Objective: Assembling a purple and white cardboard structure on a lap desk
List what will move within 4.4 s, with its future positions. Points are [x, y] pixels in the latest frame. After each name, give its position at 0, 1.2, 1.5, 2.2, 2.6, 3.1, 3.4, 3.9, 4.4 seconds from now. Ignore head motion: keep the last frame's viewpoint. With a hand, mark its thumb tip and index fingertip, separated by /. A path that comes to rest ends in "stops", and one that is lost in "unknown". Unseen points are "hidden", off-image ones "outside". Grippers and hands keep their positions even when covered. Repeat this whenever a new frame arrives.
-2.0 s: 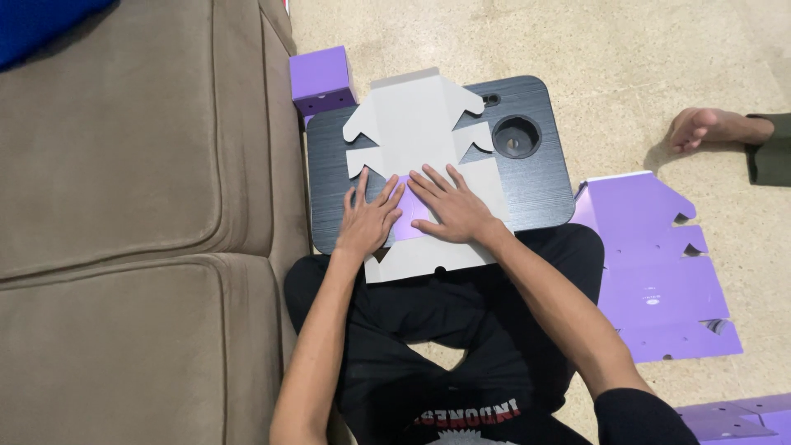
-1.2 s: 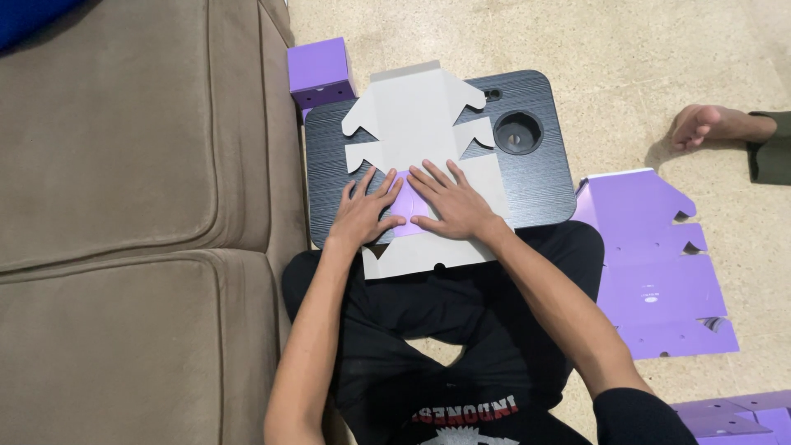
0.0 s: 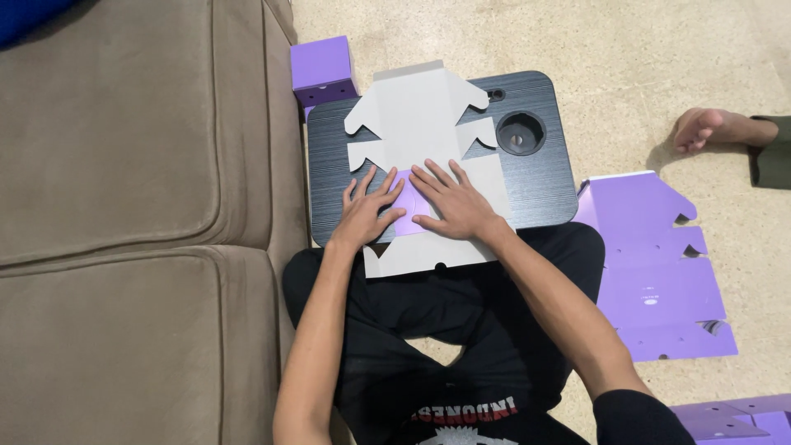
left hand: [405, 213]/[405, 182] [414, 242]/[405, 180] [417, 239]/[405, 180] [446, 227]/[406, 179] [408, 223]/[426, 187] [438, 270]/[425, 216] [428, 268]/[431, 219] [412, 220]/[414, 182] [417, 214]/[424, 182]
right hand: [410, 220]/[408, 178] [420, 203]/[417, 186] [428, 207]/[428, 203] [439, 217]/[431, 202] [437, 218]/[428, 203] [437, 218]/[428, 205] [439, 209]/[430, 202] [499, 149]/[444, 171] [492, 164]/[457, 166]

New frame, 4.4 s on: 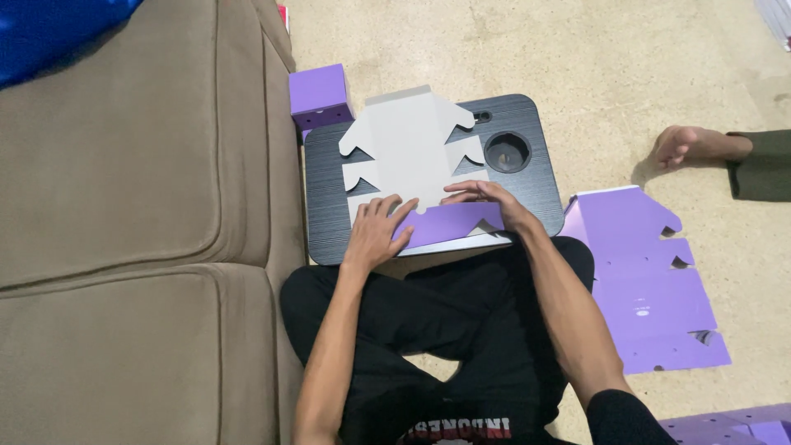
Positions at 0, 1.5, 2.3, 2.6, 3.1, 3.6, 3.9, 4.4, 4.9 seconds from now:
right hand: [482, 182]/[449, 185] [456, 231]/[454, 209] [417, 248]/[414, 192] [402, 252]/[399, 197] [398, 252]/[402, 199] [394, 249]/[405, 200] [405, 249]/[411, 193] [444, 242]/[452, 179] [426, 247]/[413, 179]

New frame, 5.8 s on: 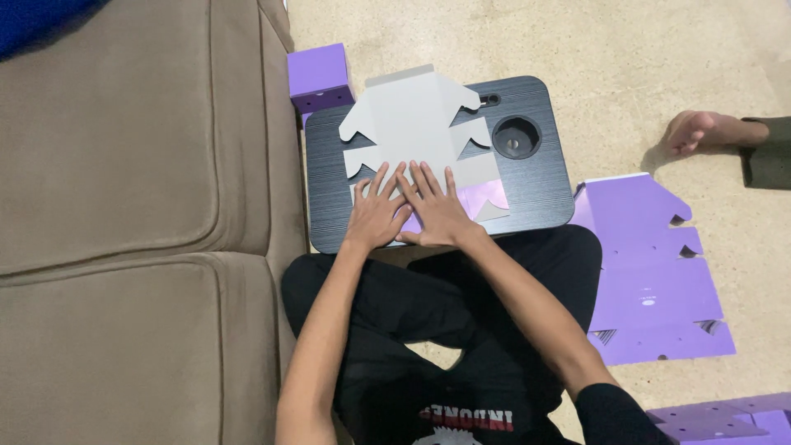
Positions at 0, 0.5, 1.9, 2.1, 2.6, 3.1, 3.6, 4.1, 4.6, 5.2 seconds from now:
purple and white cardboard box blank: [418, 164] [419, 165] [420, 162] [419, 162] [420, 162] [421, 163] [427, 165] [480, 168] [471, 184] [473, 173]
left hand: [411, 208]/[415, 194] [406, 206]/[414, 193] [412, 204]/[417, 191] [411, 204]/[423, 185] [412, 203]/[425, 183] [429, 228]/[424, 182] [430, 228]/[421, 190] [396, 209]/[416, 189] [367, 204]/[400, 180] [388, 275]/[406, 226]
right hand: [395, 239]/[397, 175] [393, 240]/[393, 177] [399, 239]/[400, 173] [419, 234]/[426, 166] [465, 223]/[480, 158] [474, 221]/[483, 181] [489, 212]/[495, 200] [427, 258]/[420, 256] [408, 244]/[401, 211] [403, 219]/[403, 188]

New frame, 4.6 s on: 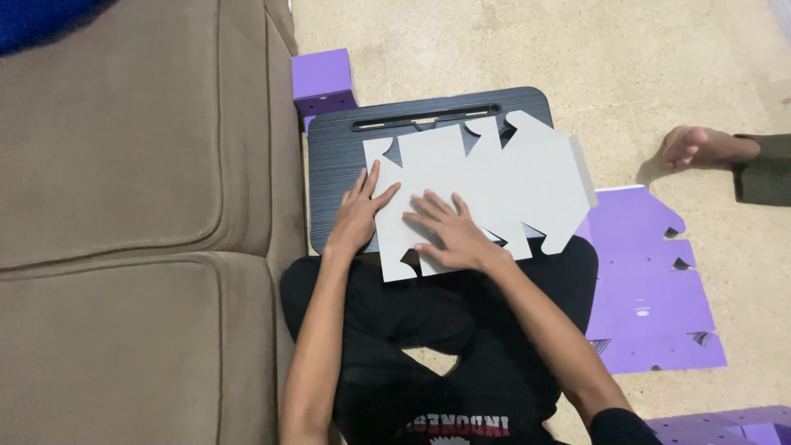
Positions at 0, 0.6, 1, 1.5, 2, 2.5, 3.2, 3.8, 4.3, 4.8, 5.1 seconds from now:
left hand: [370, 210]/[403, 188] [389, 282]/[408, 233] [387, 269]/[399, 231] [374, 259]/[387, 235] [382, 224]/[377, 198] [376, 214]/[384, 194] [374, 214]/[383, 191] [388, 229]/[386, 196] [380, 232]/[384, 210] [378, 234]/[378, 209] [377, 231]/[375, 202]
right hand: [410, 252]/[403, 218] [405, 226]/[405, 196] [404, 227]/[402, 197] [399, 236]/[394, 206] [399, 240]/[391, 210] [399, 237]/[394, 207] [370, 232]/[396, 198] [388, 228]/[402, 189] [386, 228]/[401, 188] [376, 232]/[400, 184] [386, 232]/[402, 186]

